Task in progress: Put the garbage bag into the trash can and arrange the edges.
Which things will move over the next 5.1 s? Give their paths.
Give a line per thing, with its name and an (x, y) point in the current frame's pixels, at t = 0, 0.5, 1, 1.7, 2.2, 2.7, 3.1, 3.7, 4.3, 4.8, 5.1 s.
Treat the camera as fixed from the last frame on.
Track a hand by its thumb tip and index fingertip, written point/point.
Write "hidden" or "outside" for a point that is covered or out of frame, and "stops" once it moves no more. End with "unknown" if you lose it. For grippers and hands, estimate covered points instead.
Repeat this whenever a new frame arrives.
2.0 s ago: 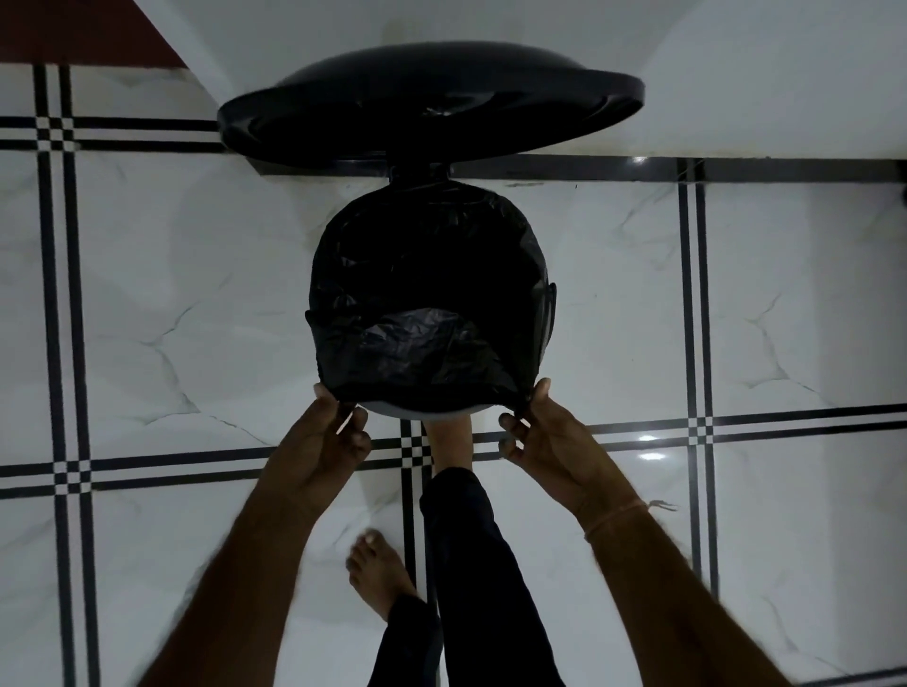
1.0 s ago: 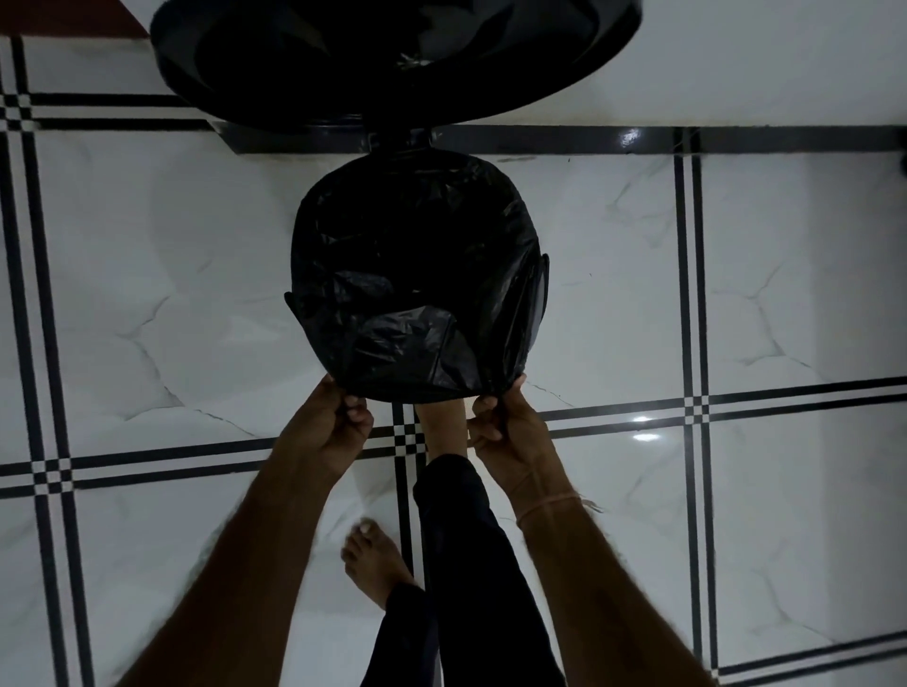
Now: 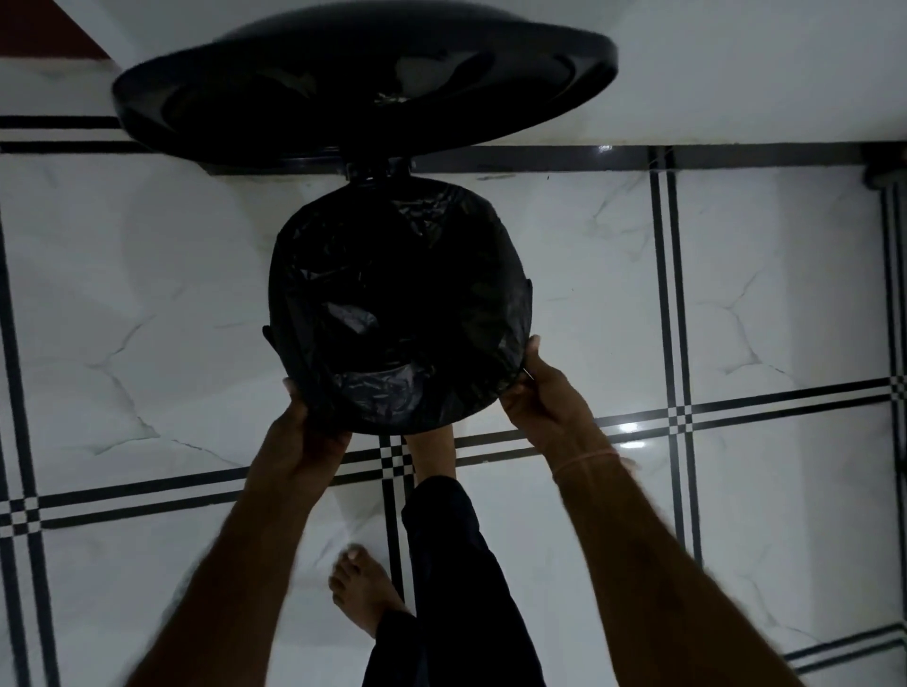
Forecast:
left hand: (305, 379)/(332, 365) (303, 373)/(314, 366) (276, 256)/(278, 276) (300, 199)/(309, 213) (263, 208)/(281, 237) (280, 364)/(310, 361) (283, 367)/(314, 358) (339, 395)/(351, 385) (282, 384)/(325, 375) (294, 390)/(318, 373) (295, 389)/(317, 371)
right hand: (529, 340)/(511, 345) (561, 332)/(501, 337) (508, 223)/(496, 248) (465, 171)/(465, 199) (487, 177)/(481, 207) (524, 328)/(499, 344) (507, 339)/(487, 339) (528, 333)/(502, 341) (444, 298)/(447, 299) (430, 335)/(437, 318) (409, 336)/(440, 313)

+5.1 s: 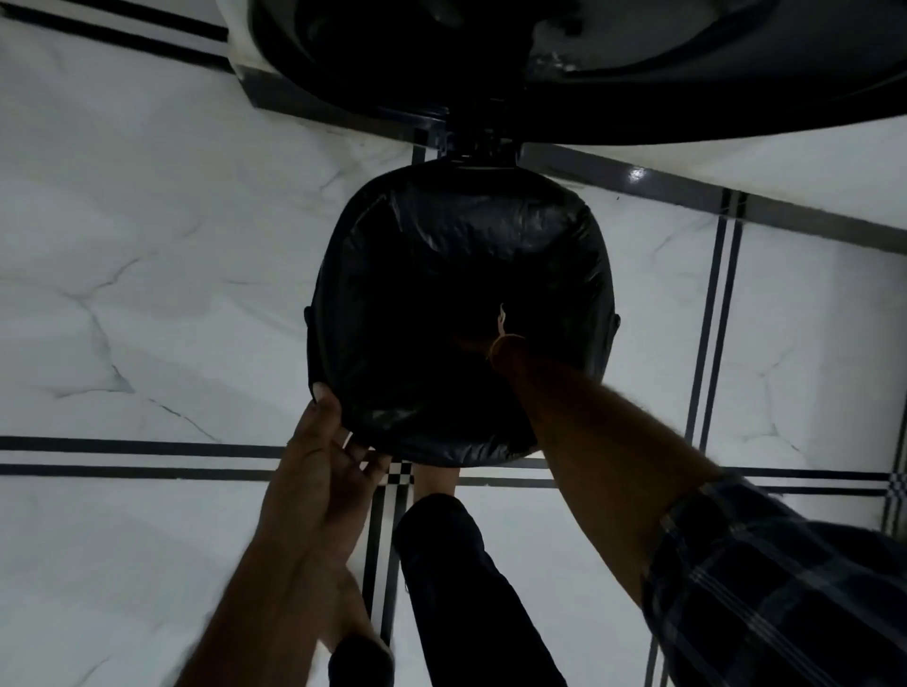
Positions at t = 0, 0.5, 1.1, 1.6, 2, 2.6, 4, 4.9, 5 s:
left hand: (327, 389)/(353, 370) (329, 380)/(363, 375) (375, 413)/(422, 413) (304, 366)/(367, 372) (278, 263)/(296, 289) (390, 158)/(393, 196) (346, 402)/(380, 388) (340, 399)/(374, 389) (343, 399)/(371, 389)
right hand: (449, 343)/(483, 323) (449, 376)/(468, 379) (591, 406)/(534, 399) (629, 362)/(582, 372) (635, 290)/(616, 299) (569, 189)/(561, 211) (560, 347)/(565, 347) (356, 304)/(354, 300) (402, 348)/(413, 331)

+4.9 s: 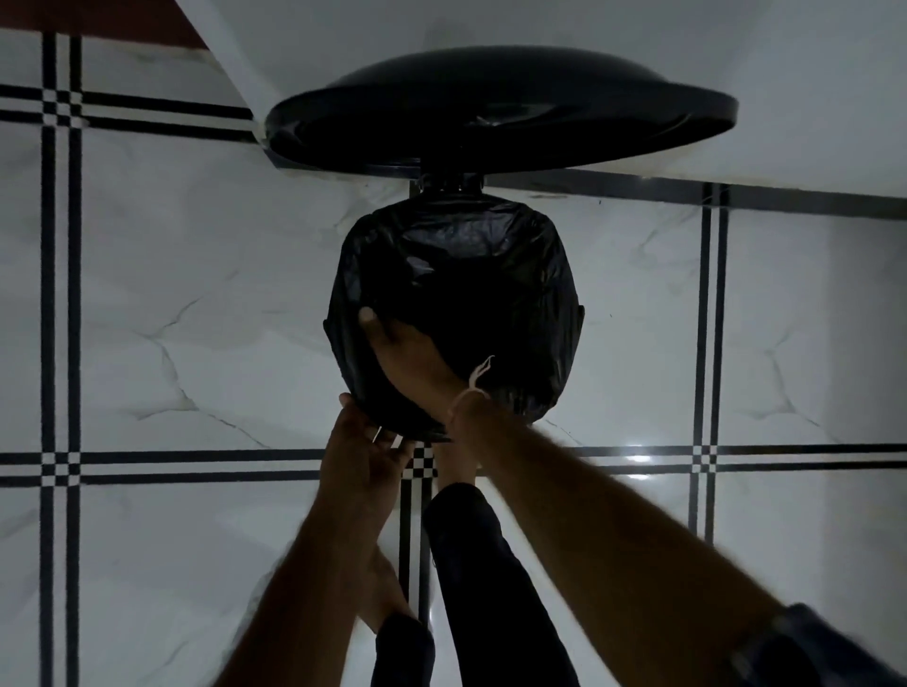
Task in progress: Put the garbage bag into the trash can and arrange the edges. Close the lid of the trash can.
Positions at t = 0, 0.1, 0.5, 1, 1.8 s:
black garbage bag: (455, 314) (452, 314) (451, 315) (453, 316) (485, 435)
black round trash can lid: (500, 112) (500, 112) (500, 112) (500, 112) (477, 283)
left hand: (355, 392)/(381, 383) (357, 392)/(379, 382) (371, 407)/(388, 399) (403, 414)/(436, 400) (423, 309)/(341, 250)
right hand: (359, 315)/(361, 314) (400, 348)/(412, 335) (504, 365)/(495, 335) (560, 396)/(517, 398) (580, 283)/(600, 247)

